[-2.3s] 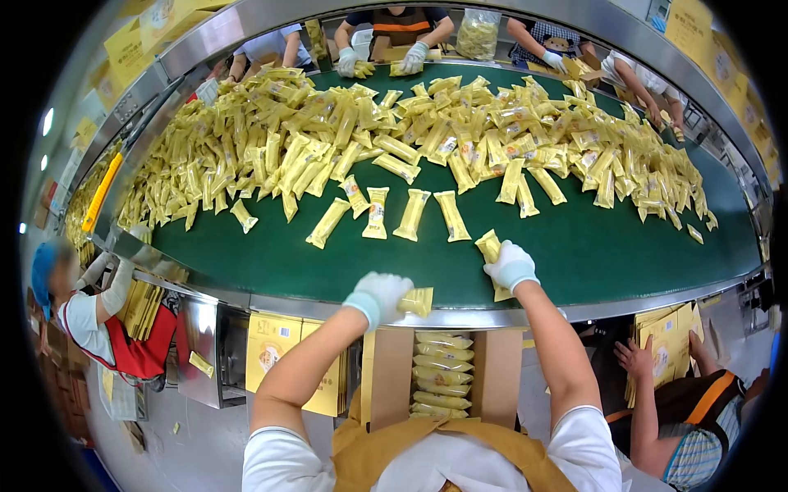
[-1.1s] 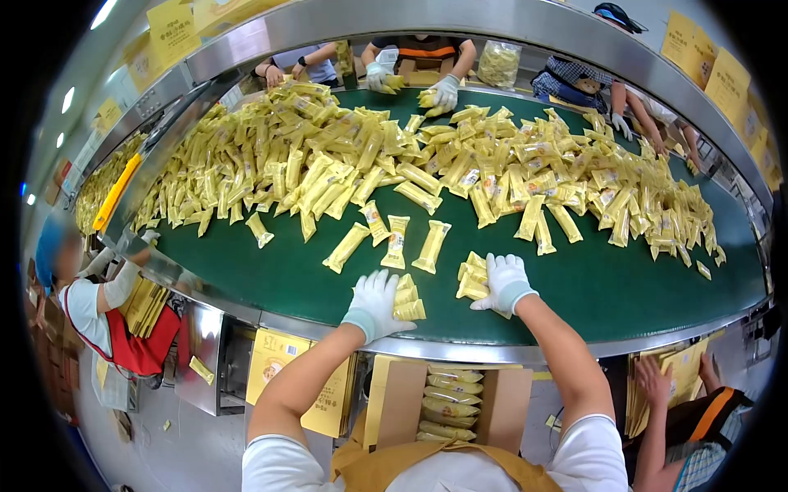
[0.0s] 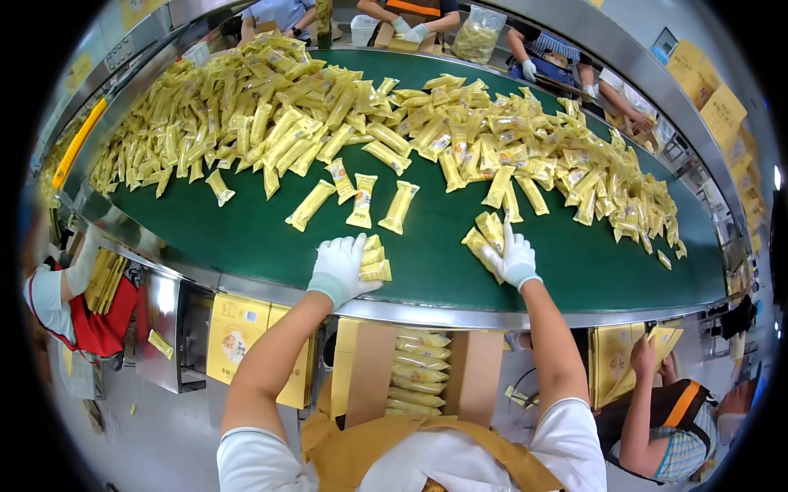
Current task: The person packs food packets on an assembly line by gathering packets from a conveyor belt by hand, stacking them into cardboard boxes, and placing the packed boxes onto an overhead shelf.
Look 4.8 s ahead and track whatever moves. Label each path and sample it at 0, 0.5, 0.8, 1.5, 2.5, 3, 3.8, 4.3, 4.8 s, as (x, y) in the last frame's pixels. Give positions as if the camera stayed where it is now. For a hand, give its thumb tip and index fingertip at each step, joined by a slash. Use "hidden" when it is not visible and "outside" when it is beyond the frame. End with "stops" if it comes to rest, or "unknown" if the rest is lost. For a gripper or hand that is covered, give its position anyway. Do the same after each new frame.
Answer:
bunch of yellow food packets: (367, 261) (368, 259) (367, 259) (372, 249) (359, 205) (348, 248) (359, 260) (361, 267) (339, 256)
bunch of yellow food packets: (489, 246) (491, 247) (464, 279) (462, 270) (413, 247) (485, 281) (421, 225) (419, 253) (442, 263)
left hand: (375, 284)/(360, 236) (376, 284)/(359, 236) (376, 285)/(360, 236) (385, 268)/(361, 231) (386, 199)/(355, 185) (362, 267)/(342, 235) (375, 279)/(348, 246) (371, 298)/(355, 256) (352, 283)/(332, 235)
right hand: (482, 249)/(508, 222) (493, 252)/(507, 223) (454, 294)/(466, 263) (454, 294)/(474, 256) (418, 259)/(417, 235) (478, 292)/(491, 276) (432, 232)/(427, 218) (430, 262)/(428, 250) (435, 288)/(447, 243)

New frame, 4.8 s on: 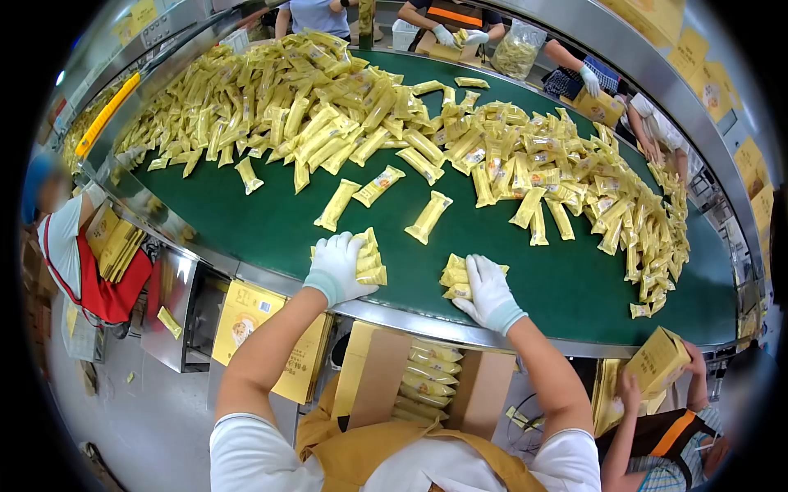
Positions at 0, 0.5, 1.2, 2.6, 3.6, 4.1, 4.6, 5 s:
bunch of yellow food packets: (362, 260) (363, 258) (362, 258) (451, 381) (437, 363) stops
bunch of yellow food packets: (464, 278) (433, 230) (464, 262) (411, 424) (424, 401) stops
small pile of yellow food packets: hidden hidden hidden hidden hidden (443, 204) (454, 259) (450, 261)
left hand: (373, 288)/(358, 238) (375, 283)/(357, 228) (375, 283)/(356, 229) (449, 396)/(474, 358) (351, 195)/(332, 175) (410, 172)/(402, 152) (420, 242)/(426, 224) (380, 271)/(390, 245)
right hand: (455, 303)/(472, 259) (448, 254)/(429, 214) (458, 289)/(466, 250) (413, 444)/(410, 407) (552, 228)/(564, 214) (438, 203)/(449, 184) (461, 281)/(473, 249) (494, 324)/(504, 300)

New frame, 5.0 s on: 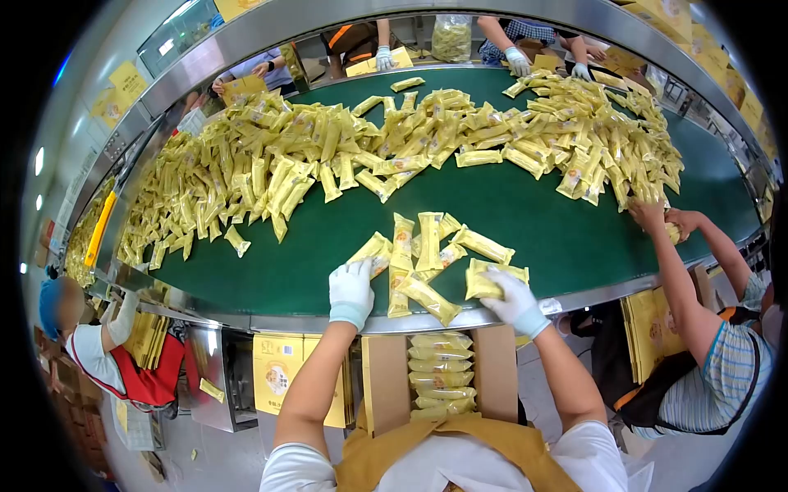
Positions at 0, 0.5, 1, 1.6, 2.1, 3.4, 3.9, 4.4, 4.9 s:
yellow cardboard box: (441, 379) (441, 379) (441, 379) (441, 379) (441, 379) (441, 379) (441, 379) (441, 376) (497, 344)
bunch of yellow food packets: (367, 258) (391, 278) (378, 272) (381, 281) (366, 291) (442, 367) (441, 364) (440, 365) hidden
bunch of yellow food packets: (495, 279) (484, 255) (497, 244) (505, 267) (508, 271) (445, 423) (454, 418) (452, 421) hidden
left hand: (365, 286)/(367, 260) (404, 291)/(381, 275) (386, 295)/(369, 273) (390, 293)/(377, 274) (374, 307)/(359, 270) (450, 390)/(470, 364) (466, 416)/(465, 370) (468, 420)/(470, 374) (410, 386)/(413, 366)
right hand: (482, 301)/(485, 274) (494, 277)/(494, 256) (508, 256)/(509, 244) (494, 287)/(515, 252) (503, 295)/(513, 249) (457, 435)/(463, 420) (474, 429)/(477, 424) (457, 337)/(472, 332) (559, 321)/(563, 319)

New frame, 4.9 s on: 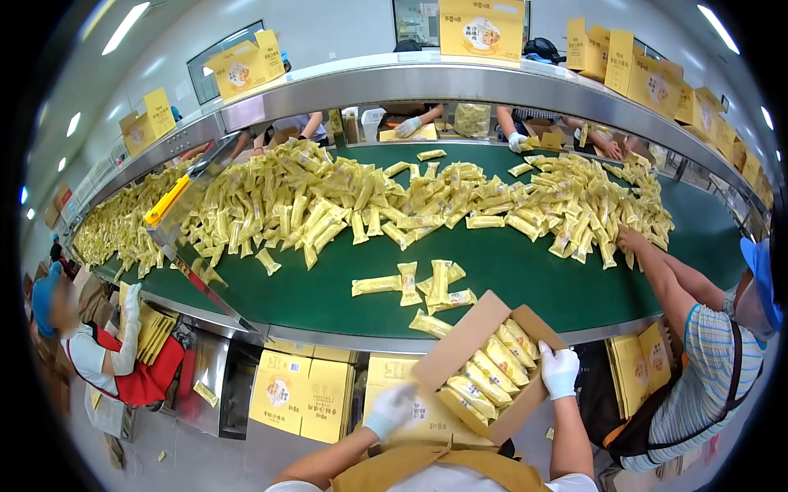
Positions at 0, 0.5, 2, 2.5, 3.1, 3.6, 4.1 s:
yellow cardboard box: (490, 369) (492, 268) hidden hidden hidden hidden hidden
large pile of yellow food packets: hidden (447, 168) (446, 212) (458, 229) (463, 257) (445, 267) (435, 273)
left hand: (409, 401)/(414, 383) (448, 310)/(404, 259) (418, 193)/(407, 187) (441, 216)/(433, 204) (449, 250)/(443, 230) (423, 334)/(438, 325) (376, 377)/(365, 362)
right hand: (542, 344)/(547, 345) (561, 283)/(559, 297) (482, 187)/(489, 185) (481, 211)/(489, 206) (486, 254)/(498, 245) (468, 276)/(481, 263) (511, 362)/(513, 360)

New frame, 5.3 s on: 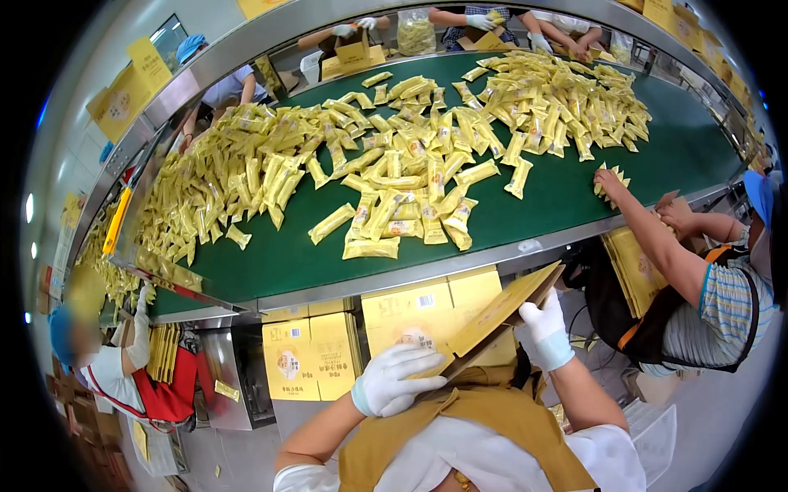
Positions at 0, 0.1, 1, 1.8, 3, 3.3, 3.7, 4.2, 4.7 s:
yellow cardboard box: (486, 330) (478, 331) (442, 331) (462, 316) (437, 328) stops
bunch of yellow food packets: hidden hidden hidden hidden (445, 208) (437, 211) (466, 220) (490, 227) (457, 220)
left hand: (413, 392)/(435, 380) (408, 398)/(416, 389) (448, 366)/(451, 317) (402, 322)/(435, 318) (406, 244)/(392, 212) (398, 239)/(389, 217) (381, 243)/(368, 214) (381, 242)/(386, 223) (371, 244)/(368, 224)
right hand: (520, 302)/(530, 282) (530, 304)/(541, 285) (466, 336)/(496, 277) (498, 300)/(512, 268) (434, 234)/(449, 194) (430, 231)/(431, 198) (475, 240)/(470, 204) (504, 243)/(508, 218) (462, 239)/(466, 224)

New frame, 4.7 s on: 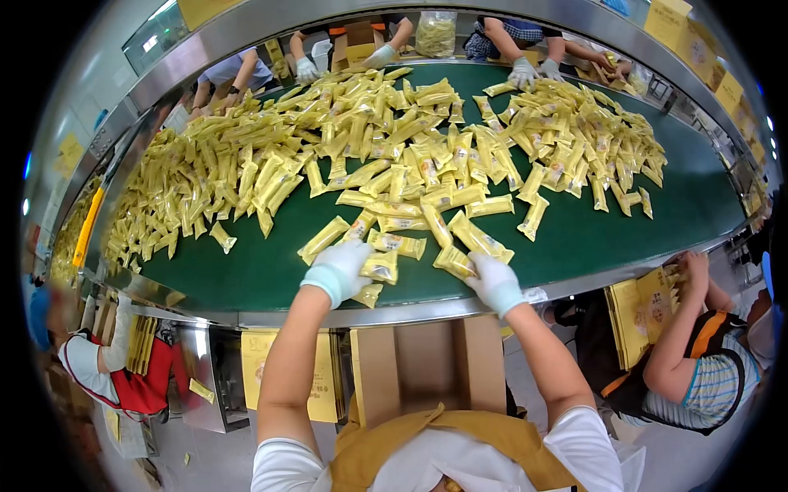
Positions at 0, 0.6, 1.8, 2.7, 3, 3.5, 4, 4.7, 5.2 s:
bunch of yellow food packets: (371, 273) (374, 283) (401, 260) (336, 281) (379, 336) (436, 359) (427, 343) stops
bunch of yellow food packets: (465, 261) (468, 238) (485, 246) (465, 327) (422, 389) (420, 404) (421, 398) (429, 380) (429, 380)
small pile of yellow food packets: hidden hidden hidden hidden hidden hidden (418, 217) (429, 208) (422, 237)
left hand: (369, 281)/(367, 256) (369, 289)/(373, 275) (396, 291)/(400, 243) (340, 276)/(339, 255) (378, 373)/(385, 298) (435, 363)/(447, 336) (438, 358)/(443, 319) (428, 224)/(403, 182) (402, 272)/(399, 236)
right hand: (467, 282)/(473, 267) (466, 250)/(471, 237) (482, 273)/(494, 242) (475, 361)/(463, 278) (437, 403)/(411, 364) (427, 424)/(408, 393) (422, 411)/(418, 382) (439, 200)/(450, 184) (455, 245)/(459, 212)

